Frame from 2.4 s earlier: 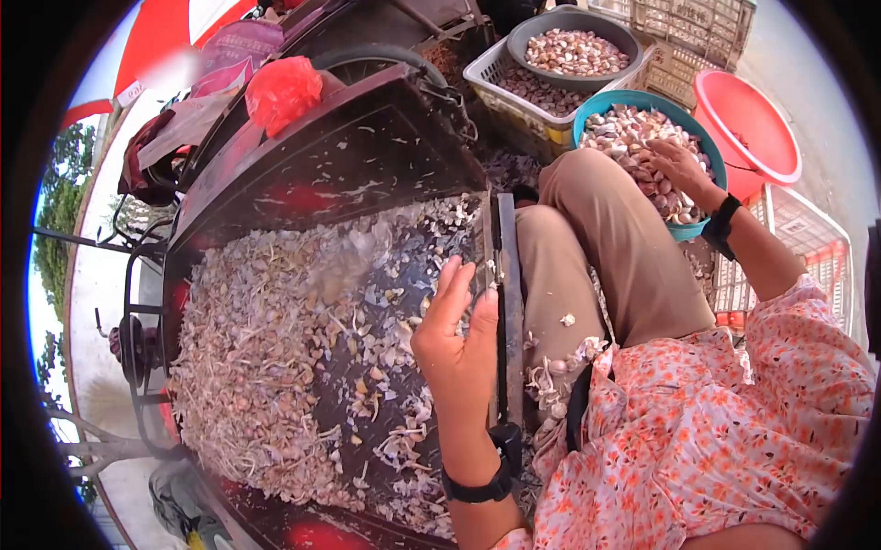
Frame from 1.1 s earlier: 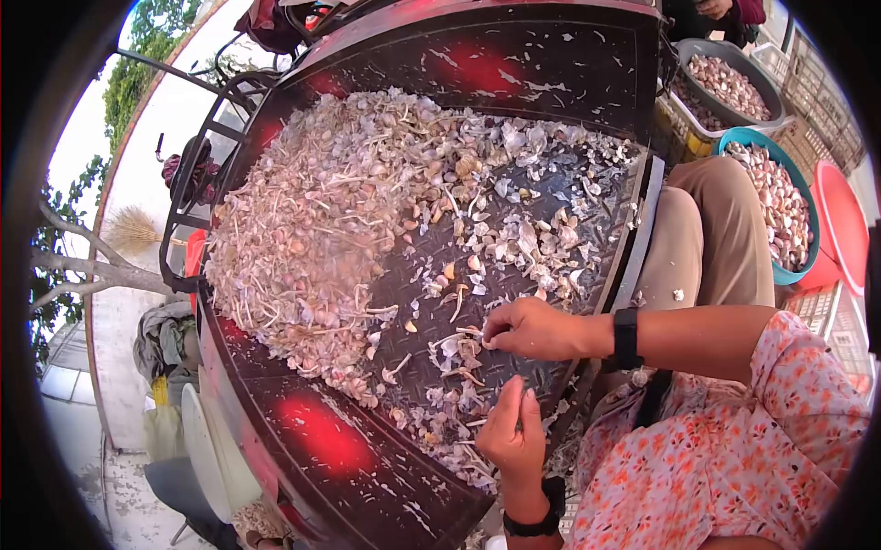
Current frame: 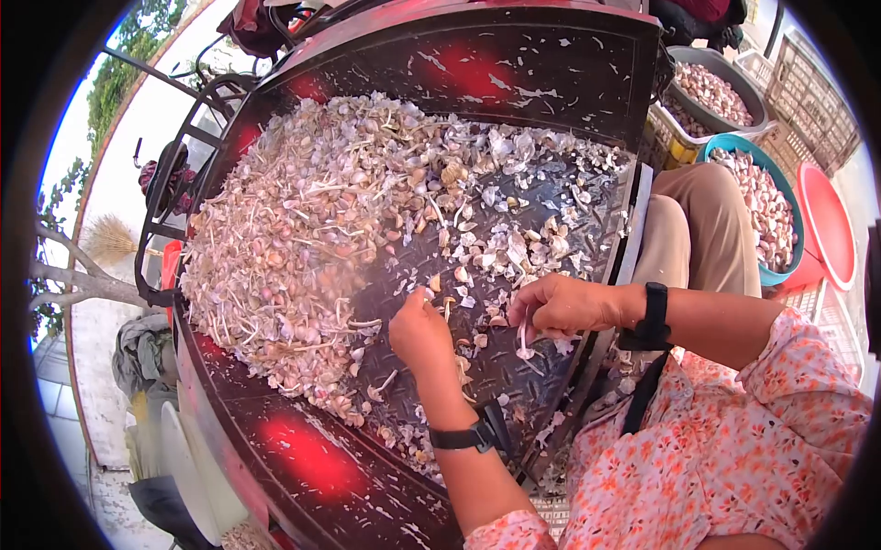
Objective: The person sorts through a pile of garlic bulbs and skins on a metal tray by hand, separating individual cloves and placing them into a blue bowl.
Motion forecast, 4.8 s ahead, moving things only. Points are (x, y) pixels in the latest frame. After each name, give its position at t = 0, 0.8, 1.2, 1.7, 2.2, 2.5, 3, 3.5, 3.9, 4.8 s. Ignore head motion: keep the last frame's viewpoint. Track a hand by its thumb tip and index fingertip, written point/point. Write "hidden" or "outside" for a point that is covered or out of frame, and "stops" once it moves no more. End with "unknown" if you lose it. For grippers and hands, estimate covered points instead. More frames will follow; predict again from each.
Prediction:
handful of garlic cloves: hidden (531, 314) (546, 299) (589, 284) hidden hidden hidden (543, 312) (571, 300) (585, 297)
left hand: (425, 303)/(422, 293) (447, 281)/(443, 277) (478, 275)/(472, 267) (478, 292)/(472, 281) (493, 345)/(495, 340) (507, 330)/(506, 320) (476, 332)/(473, 326) (508, 311)/(498, 297) (517, 334)/(514, 326) (418, 300)/(412, 294)
right hand: (535, 328)/(517, 328) (509, 302)/(505, 314) (530, 275)/(521, 292) (575, 270)/(563, 277) (545, 316)/(541, 308) (540, 322)/(536, 316) (551, 305)/(547, 302) (525, 294)/(515, 305) (556, 274)/(549, 287) (558, 269)/(554, 288)

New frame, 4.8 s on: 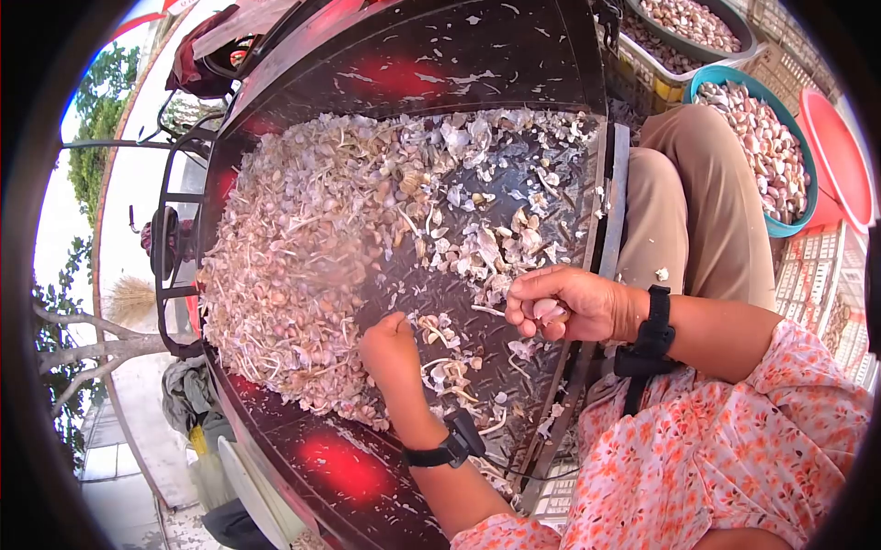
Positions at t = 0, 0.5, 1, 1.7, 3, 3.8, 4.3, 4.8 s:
pale garlic clove: hidden hidden (435, 325) (454, 320) hidden hidden hidden hidden
left hand: (403, 320)/(398, 313) (427, 318)/(424, 327) (427, 331)/(429, 320) (447, 322)/(450, 309) (435, 290)/(427, 286) (449, 295)/(458, 286) outside outside
right hand: (515, 285)/(513, 306) (515, 301)/(509, 315) (511, 306)/(506, 320) (509, 304)/(504, 318) (519, 297)/(514, 311) (523, 289)/(514, 299) stops

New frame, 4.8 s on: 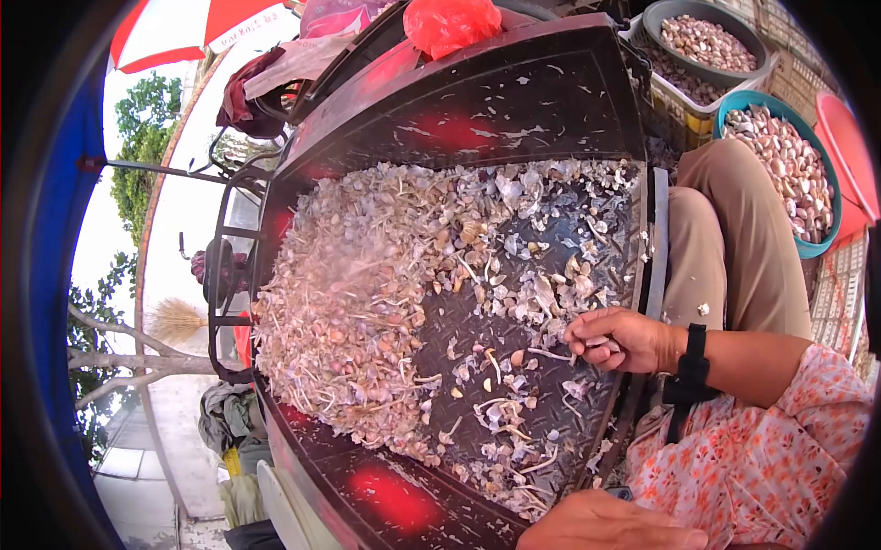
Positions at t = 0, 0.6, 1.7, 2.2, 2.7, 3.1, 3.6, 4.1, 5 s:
handful of garlic cloves: (600, 342) (603, 341) (600, 340) (597, 341) (590, 347) (575, 373) (581, 382) (586, 372) (603, 415)
left hand: outside (641, 529)/(655, 510) (487, 294)/(483, 283) (413, 357)/(413, 343) (460, 361)/(457, 354) (544, 374)/(539, 355) (479, 386)/(476, 380) (527, 414)/(522, 416) (570, 389)/(559, 367)
right hand: (578, 331)/(571, 338) (577, 329)/(570, 337) (581, 331)/(576, 337) (577, 328)/(573, 337) (570, 339)/(563, 344) (551, 358)/(549, 370) (556, 365)/(551, 378) (562, 360)/(558, 369) (573, 384)/(571, 385)

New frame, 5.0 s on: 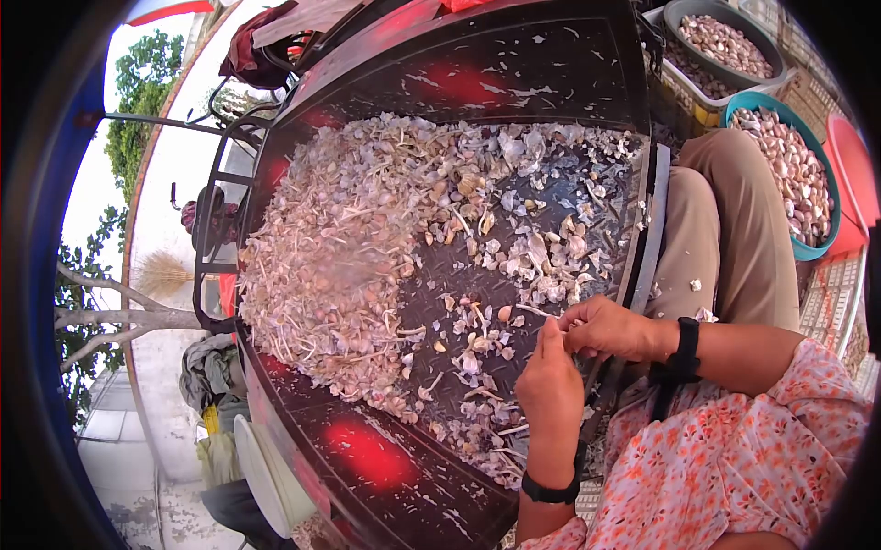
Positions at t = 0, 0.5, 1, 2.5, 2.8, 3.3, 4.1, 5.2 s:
handful of garlic cloves: (594, 368) (609, 402) (699, 487) hidden hidden hidden (646, 338) (588, 512)
left hand: (558, 345)/(549, 322) (503, 315)/(503, 302) (508, 320)/(501, 311) (431, 369)/(431, 360) (443, 353)/(431, 346) (423, 331)/(413, 335) (475, 363)/(473, 337) outside
right hand: (562, 341)/(559, 343) (599, 401)/(564, 410) (640, 518)/(591, 540) (792, 509)/(752, 534) (424, 368)/(426, 359) (397, 349)/(403, 348) (626, 335)/(608, 336) (565, 497)/(555, 505)

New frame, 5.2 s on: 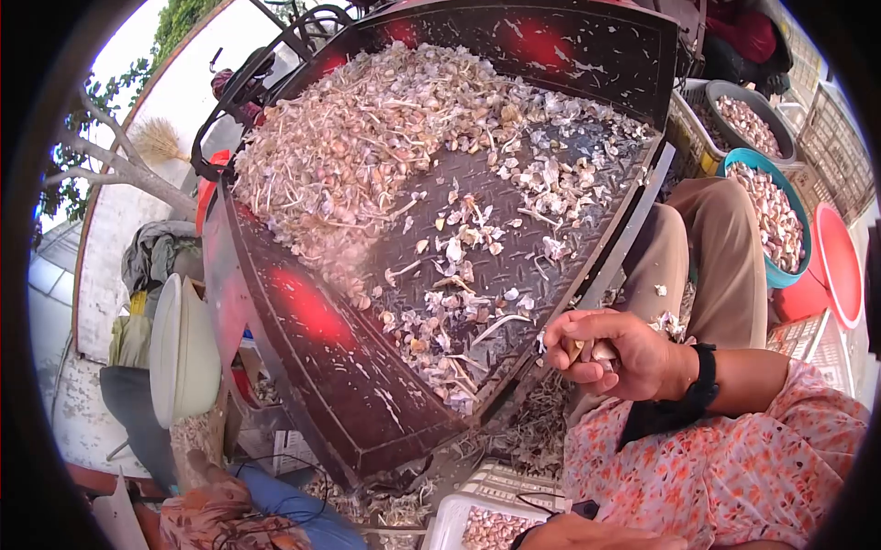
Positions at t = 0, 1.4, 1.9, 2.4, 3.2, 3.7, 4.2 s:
left hand: outside (493, 362)/(486, 346) (486, 321)/(480, 310) (483, 321)/(480, 309) unknown
right hand: (570, 324)/(554, 342) (456, 242)/(451, 244) (446, 228)/(439, 226) (401, 220)/(405, 222) unknown

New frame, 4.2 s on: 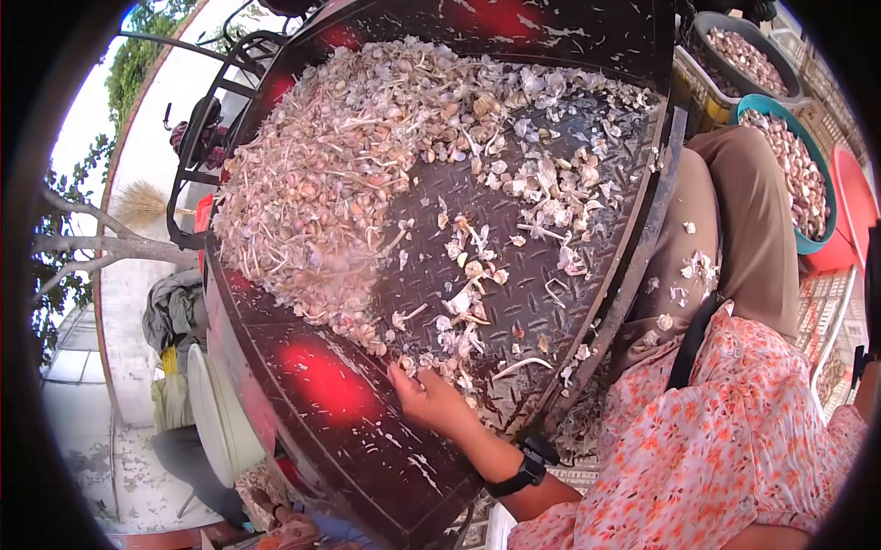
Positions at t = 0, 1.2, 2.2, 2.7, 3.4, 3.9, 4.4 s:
garlic clove with loose skin: hidden (573, 280) (619, 336) (616, 324) hidden hidden hidden
left hand: (413, 367)/(394, 357) (572, 291)/(547, 266) (587, 307)/(588, 295) (607, 332)/(594, 308) (558, 384)/(534, 368) (523, 485)/(510, 471) (539, 486)/(529, 476)
right hand: (477, 363)/(476, 350) (586, 282)/(569, 290) (618, 358)/(602, 358) (620, 336)/(591, 333) unknown

